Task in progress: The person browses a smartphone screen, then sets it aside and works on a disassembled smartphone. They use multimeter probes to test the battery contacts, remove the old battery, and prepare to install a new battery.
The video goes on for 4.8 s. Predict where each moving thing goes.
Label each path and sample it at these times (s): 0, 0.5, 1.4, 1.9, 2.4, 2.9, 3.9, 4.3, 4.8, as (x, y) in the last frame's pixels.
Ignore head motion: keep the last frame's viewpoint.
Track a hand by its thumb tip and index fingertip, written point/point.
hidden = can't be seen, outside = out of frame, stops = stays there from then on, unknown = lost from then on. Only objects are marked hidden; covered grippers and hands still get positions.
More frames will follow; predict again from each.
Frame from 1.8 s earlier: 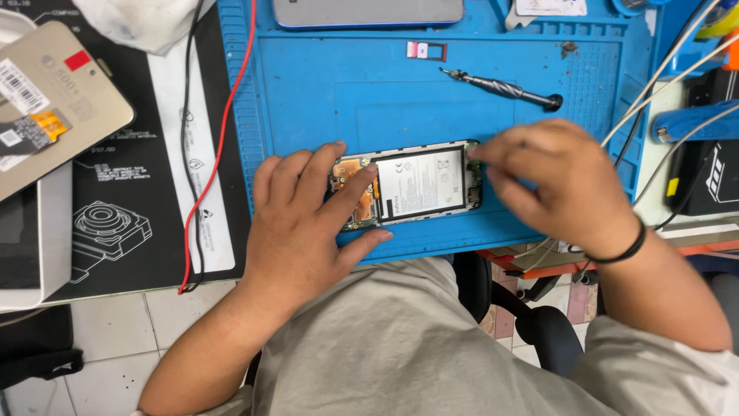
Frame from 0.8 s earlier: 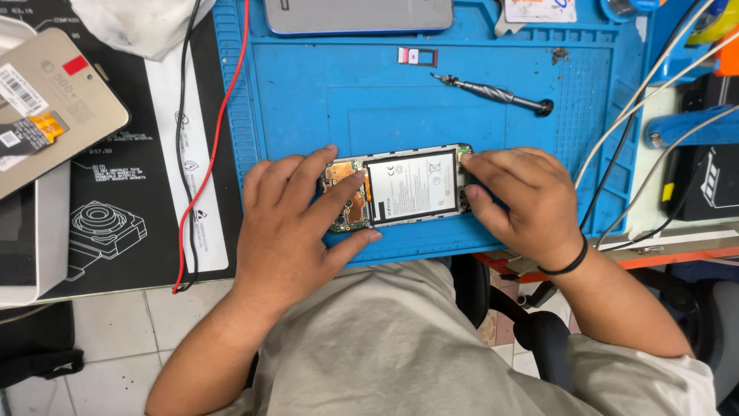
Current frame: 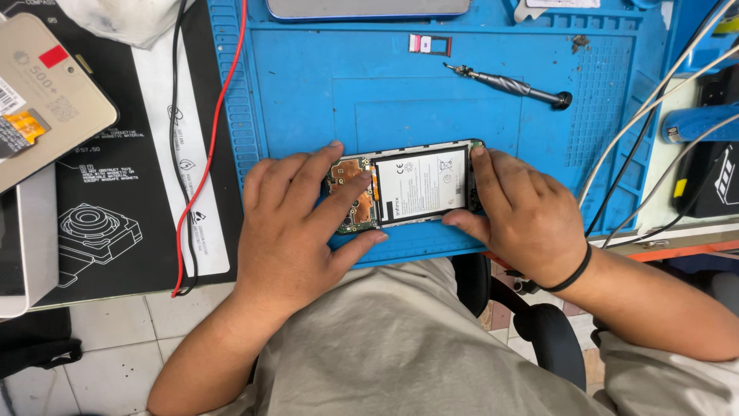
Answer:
right hand: (446, 216)/(479, 148) (438, 240)/(481, 151) (466, 228)/(489, 152) (447, 241)/(483, 155) (446, 243)/(481, 154) (450, 228)/(480, 157) (463, 221)/(481, 161) (464, 219)/(480, 166) (455, 242)/(481, 156)

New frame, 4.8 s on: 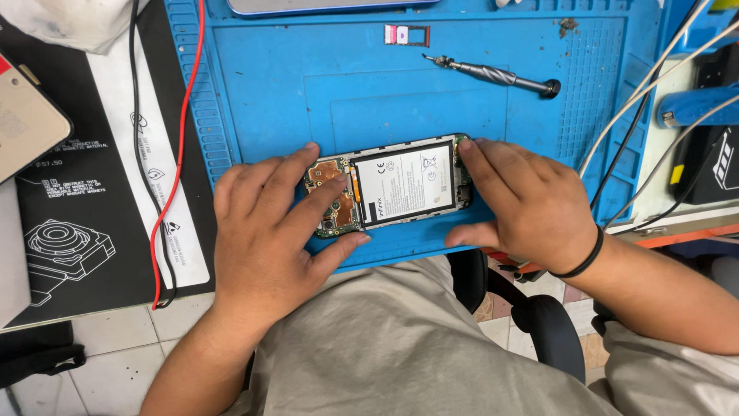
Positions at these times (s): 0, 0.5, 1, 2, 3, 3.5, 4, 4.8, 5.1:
black smartphone with back cover removed: (389, 185) (388, 187) (390, 183) (476, 180) (507, 182) (533, 200) (540, 198) (526, 204) (524, 204)
left hand: (365, 241)/(339, 183) (363, 243)/(337, 184) (360, 242)/(336, 174) (430, 218)/(419, 194) (456, 236)/(443, 201) (479, 248)/(473, 223) (474, 247)/(472, 221) (468, 252)/(461, 221) (462, 253)/(449, 221)
right hand: (444, 235)/(467, 144) (423, 246)/(462, 144) (478, 168)/(476, 122) (521, 196)/(548, 142) (553, 166)/(643, 138) (569, 204)/(636, 187) (575, 209)/(632, 206) (571, 208)/(626, 205) (653, 218)/(698, 144)

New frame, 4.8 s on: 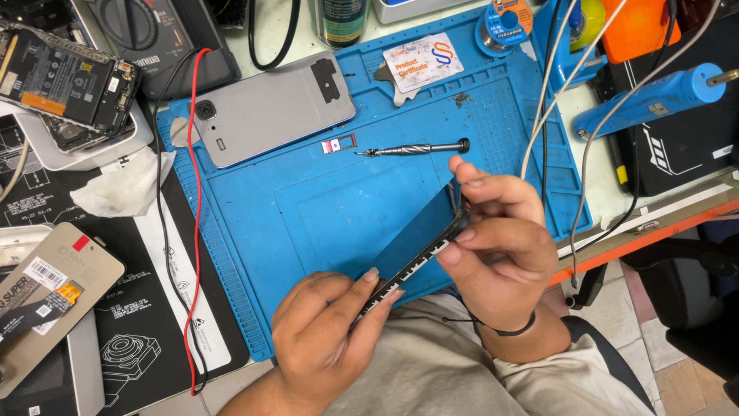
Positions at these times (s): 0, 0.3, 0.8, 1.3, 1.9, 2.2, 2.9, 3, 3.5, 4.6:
black smartphone with back cover removed: (412, 252) (406, 253) (414, 274) (419, 274) (399, 260) (391, 263) (394, 262) (394, 261) (404, 270) (394, 287)
left hand: (395, 294)/(371, 274) (394, 296)/(367, 276) (398, 308)/(375, 282) (397, 307)/(375, 285) (393, 285)/(381, 247) (382, 280)/(376, 243) (380, 276)/(375, 246) (379, 276)/(373, 248) (384, 288)/(381, 260) (370, 302)/(370, 270)
right hand: (439, 247)/(468, 237) (478, 243)/(485, 191) (468, 256)/(468, 220) (466, 262)/(471, 220) (406, 257)/(429, 233) (394, 258)/(414, 236) (390, 261)/(410, 239) (389, 267)/(406, 239) (396, 292)/(404, 261) (383, 310)/(395, 268)

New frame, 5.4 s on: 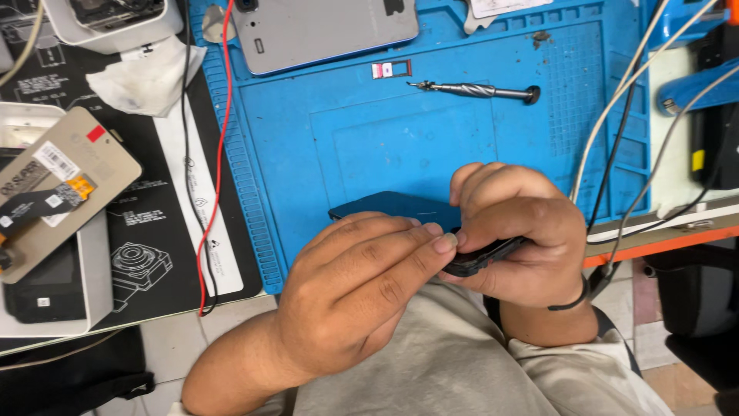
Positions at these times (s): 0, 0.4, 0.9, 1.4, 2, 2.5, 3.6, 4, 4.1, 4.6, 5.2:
black smartphone with back cover removed: (425, 230) (426, 226) (421, 222) (435, 173) (367, 150) (409, 197) (416, 212) (422, 213) (421, 198) (409, 174) (402, 155)
left hand: (428, 266)/(445, 240) (434, 261)/(453, 235) (430, 259)/(457, 227) (396, 191)/(376, 126) (347, 172)/(286, 115) (375, 227)/(348, 161) (378, 237)/(366, 184) (383, 238)/(382, 178) (387, 250)/(408, 198) (420, 274)/(394, 158) (428, 258)/(394, 148)
right hand: (439, 284)/(467, 241) (466, 274)/(487, 236) (472, 265)/(489, 229) (475, 169)/(505, 135) (401, 209)/(401, 160) (441, 211)/(428, 175) (434, 225)/(432, 207) (433, 210)/(424, 192) (444, 194)/(428, 174) (426, 203)/(438, 141) (422, 200)/(430, 135)

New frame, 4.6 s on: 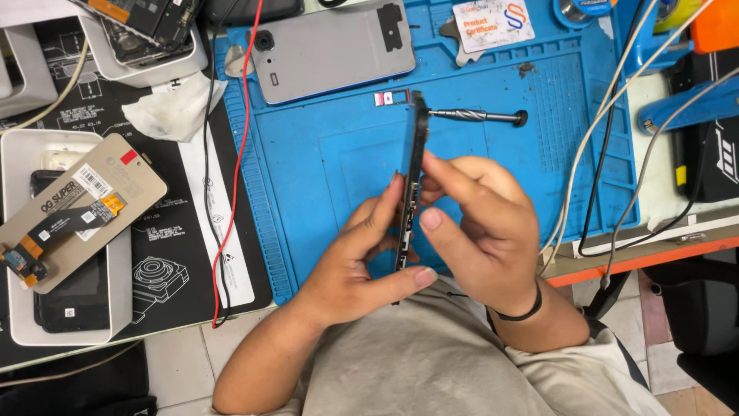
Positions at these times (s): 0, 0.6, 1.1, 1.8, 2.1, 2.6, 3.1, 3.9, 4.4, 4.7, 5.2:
black smartphone with back cover removed: (411, 191) (405, 175) (403, 173) (406, 173) stops
left hand: (425, 282)/(398, 177) (432, 268)/(398, 169) stops

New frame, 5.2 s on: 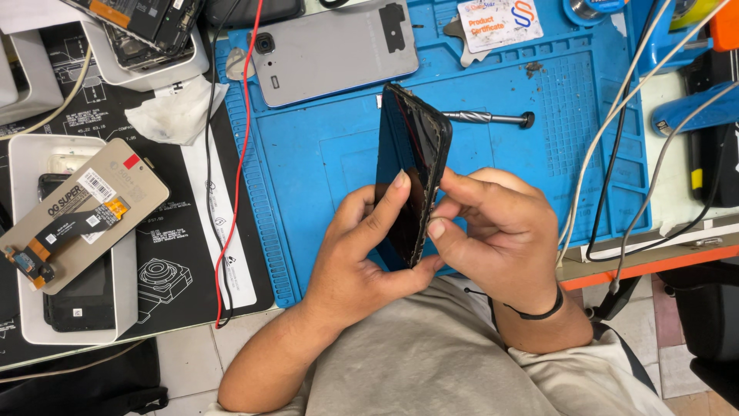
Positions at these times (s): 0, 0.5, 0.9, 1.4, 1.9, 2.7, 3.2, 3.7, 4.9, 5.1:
black smartphone with back cover removed: (411, 178) (412, 177) (405, 168) (396, 148) (390, 146) (388, 151) (389, 150) (347, 172) (396, 162) (428, 150)
left hand: (437, 268)/(406, 177) (438, 268)/(407, 178) (437, 255)/(403, 165) (374, 210)/(351, 149) (366, 206)/(349, 153) (368, 206)/(347, 154) unknown
right hand: (433, 222)/(439, 171) (435, 220)/(439, 169) (428, 219)/(435, 153) (415, 179)/(418, 103) (407, 176)/(410, 102) (409, 177)/(412, 104) (412, 177)/(412, 103) (391, 212)/(380, 173) (405, 221)/(391, 163) (417, 192)/(402, 156)

